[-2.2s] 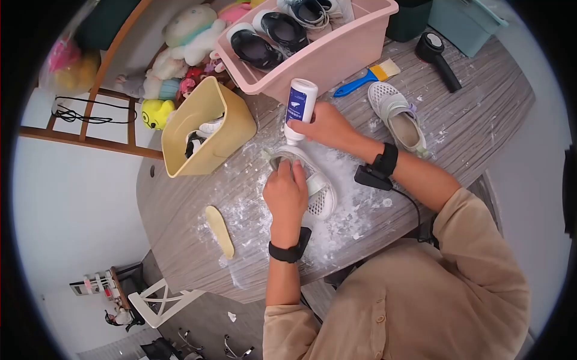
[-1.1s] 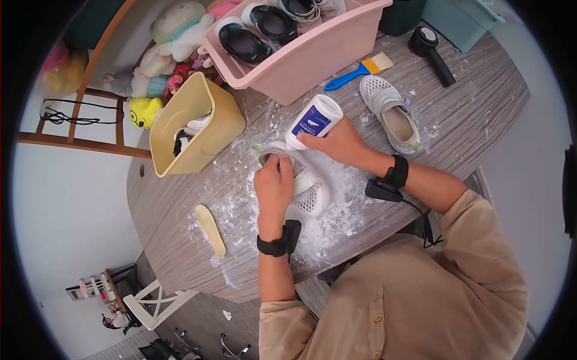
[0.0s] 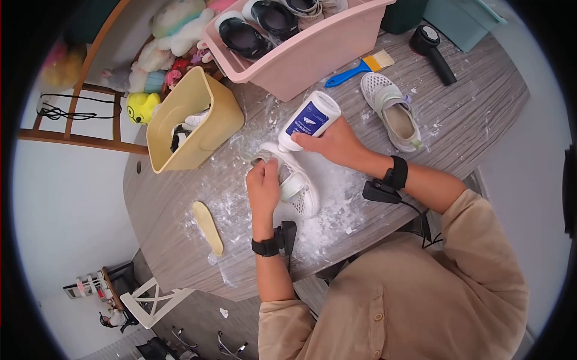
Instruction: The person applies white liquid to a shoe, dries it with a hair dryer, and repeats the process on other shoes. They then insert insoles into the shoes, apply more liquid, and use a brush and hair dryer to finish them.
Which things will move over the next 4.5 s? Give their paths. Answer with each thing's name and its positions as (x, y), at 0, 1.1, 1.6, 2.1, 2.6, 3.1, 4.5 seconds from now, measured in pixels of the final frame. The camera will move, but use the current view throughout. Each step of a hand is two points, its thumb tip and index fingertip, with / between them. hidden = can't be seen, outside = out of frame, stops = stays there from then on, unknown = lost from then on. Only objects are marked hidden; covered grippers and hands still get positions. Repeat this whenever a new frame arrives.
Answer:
white bottle with blue label: (308, 121) (320, 132) (325, 147) (344, 161) (341, 168) (353, 208) (341, 152)
white mesh shoe with green strap: (291, 180) (289, 182) (288, 183) (287, 183) (287, 182) (288, 182) (278, 183)
left hand: (272, 159)/(274, 176) (267, 163)/(272, 178) (266, 164)/(271, 178) (265, 164)/(272, 178) (265, 164)/(268, 180) (266, 163)/(271, 179) (276, 189)/(266, 169)
right hand: (297, 137)/(301, 125) (307, 151)/(310, 141) (311, 166)/(314, 151) (329, 181)/(331, 169) (326, 187)/(329, 170) (337, 220)/(332, 194) (329, 167)/(332, 165)

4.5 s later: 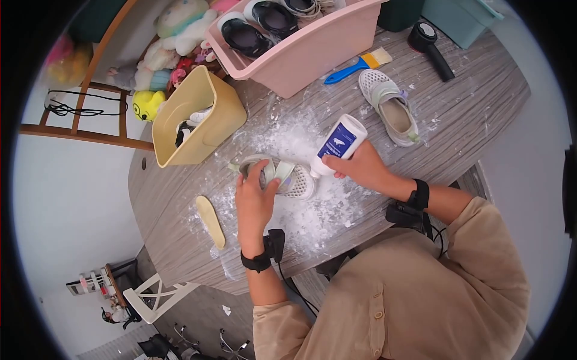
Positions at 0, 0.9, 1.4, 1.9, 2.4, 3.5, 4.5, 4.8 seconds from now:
white bottle with blue label: (338, 145) (376, 160) (377, 146) (396, 103) (409, 31) (400, 33) stops
white mesh shoe with green strap: (278, 176) (280, 179) (286, 180) (277, 179) (279, 182) (282, 183) (258, 179) (263, 175)
black and red hair dryer: (428, 47) (428, 47) (428, 47) (428, 47) hidden (424, 39) (497, 42) (401, 58)
left hand: (276, 182)/(266, 163) (279, 182)/(270, 170) (288, 176)/(276, 163) (291, 192)/(296, 183) (317, 185)/(305, 183) (322, 212)/(310, 209) (292, 192)/(278, 193) (300, 179)/(288, 188)
right hand: (326, 160)/(330, 159) (360, 180)/(362, 167) (367, 168)/(354, 130) (417, 122)/(394, 105) (414, 38)/(403, 27) (426, 50)/(424, 38) (500, 48)/(483, 38) (422, 80)/(371, 80)

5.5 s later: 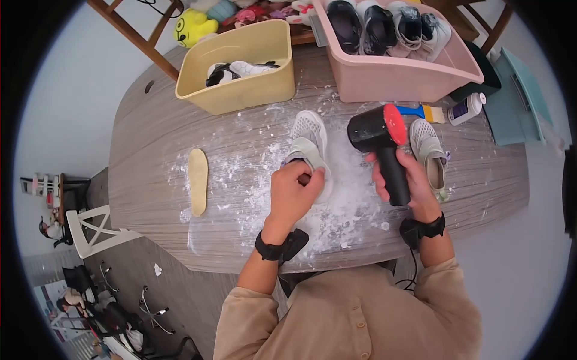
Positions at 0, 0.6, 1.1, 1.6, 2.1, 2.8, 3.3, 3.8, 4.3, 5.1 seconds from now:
black and red hair dryer: (380, 140) (356, 156) (347, 165) (352, 165) (355, 160) (354, 164) (349, 161) stops
left hand: (320, 171)/(313, 180) (314, 166)/(309, 179) (308, 162)/(311, 172) (311, 164)/(316, 172) (319, 168)/(318, 178) (311, 164)/(315, 174) (315, 165)/(317, 169) (310, 165)/(314, 169) (309, 165)/(314, 172) (307, 166)/(314, 176)
right hand: (400, 146)/(368, 158) (380, 158)/(354, 174) (372, 166)/(355, 179) (375, 166)/(365, 181) (376, 163)/(367, 179) (377, 163)/(363, 182) (372, 161)/(355, 179) stops

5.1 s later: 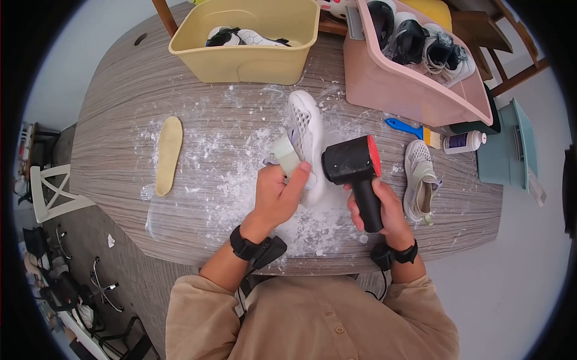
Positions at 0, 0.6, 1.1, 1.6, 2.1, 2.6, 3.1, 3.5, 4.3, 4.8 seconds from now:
left hand: (305, 164)/(308, 176) (302, 160)/(307, 172) (298, 157)/(305, 169) (294, 155)/(301, 165) (291, 151)/(301, 157) (292, 151)/(301, 155) (294, 155)/(300, 145) (297, 155)/(302, 150) (303, 161)/(307, 161) (297, 155)/(301, 154)

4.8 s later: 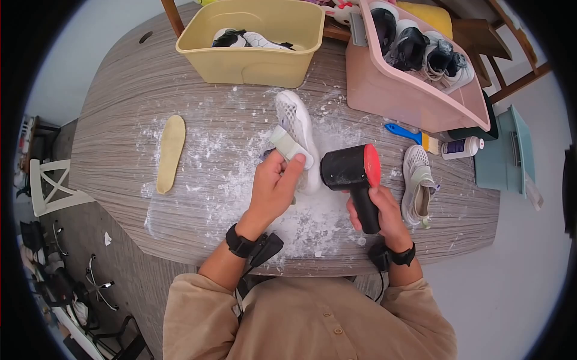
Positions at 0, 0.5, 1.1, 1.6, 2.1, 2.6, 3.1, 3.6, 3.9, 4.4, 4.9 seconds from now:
white mesh shoe with green strap: (295, 144) (291, 144) (282, 140) (281, 139) (299, 143) (302, 145) (298, 144) (296, 140) (294, 137) (293, 135) (284, 132)
black and red hair dryer: (353, 176) (352, 179) (348, 187) (348, 187) (359, 177) (362, 173) (359, 177) (363, 176) (361, 180) (361, 181) (354, 185)
left hand: (299, 157)/(303, 156) (297, 154)/(302, 153) (289, 148)/(294, 144) (288, 148)/(294, 143) (304, 161)/(308, 156) (306, 166)/(308, 157) (302, 172)/(302, 147) (308, 178)/(301, 139) (307, 170)/(299, 138) (311, 174)/(300, 140) (307, 168)/(290, 135)
right hand: (374, 184)/(346, 192) (373, 186)/(348, 197) (367, 195)/(348, 202) (366, 199)/(348, 202) (378, 187)/(354, 193) (382, 182)/(352, 187) (381, 185)/(354, 194) (383, 187)/(359, 199) (382, 190)/(356, 197) (380, 193)/(355, 192) (370, 199)/(351, 199)

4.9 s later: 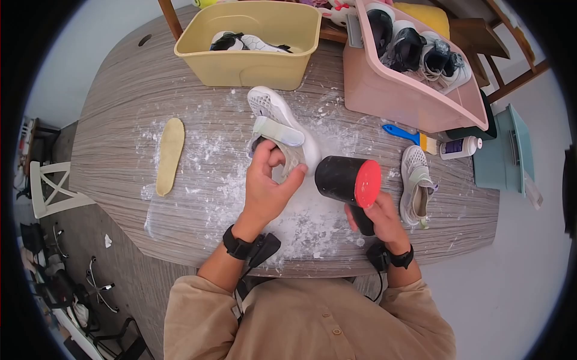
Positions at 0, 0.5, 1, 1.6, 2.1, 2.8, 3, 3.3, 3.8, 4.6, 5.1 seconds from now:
white mesh shoe with green strap: (281, 134) (282, 135) (286, 134) (284, 133) (287, 135) (298, 138) (304, 141) (307, 144) stops
black and red hair dryer: (351, 186) (350, 188) (359, 181) (352, 184) (351, 183) (352, 179) (357, 176) (357, 177) (359, 174) (356, 176) (355, 176)
left hand: (304, 169)/(288, 137) (301, 166)/(286, 134) (307, 176)/(292, 145) (302, 176)/(291, 149) (304, 178)/(299, 153) (302, 184)/(305, 159) (302, 188)/(307, 163) (297, 188)/(304, 166) (297, 191)/(306, 169) (297, 189)/(305, 166) (294, 188)/(303, 164)
right hand: (367, 200)/(348, 200) (359, 205)/(348, 205) (372, 196)/(352, 198) (368, 197)/(351, 199) (366, 194)/(351, 200) (369, 189)/(353, 199) (372, 186)/(355, 196) (374, 185)/(357, 197) (375, 183)/(357, 193) (372, 185)/(357, 198) (371, 186)/(357, 199)

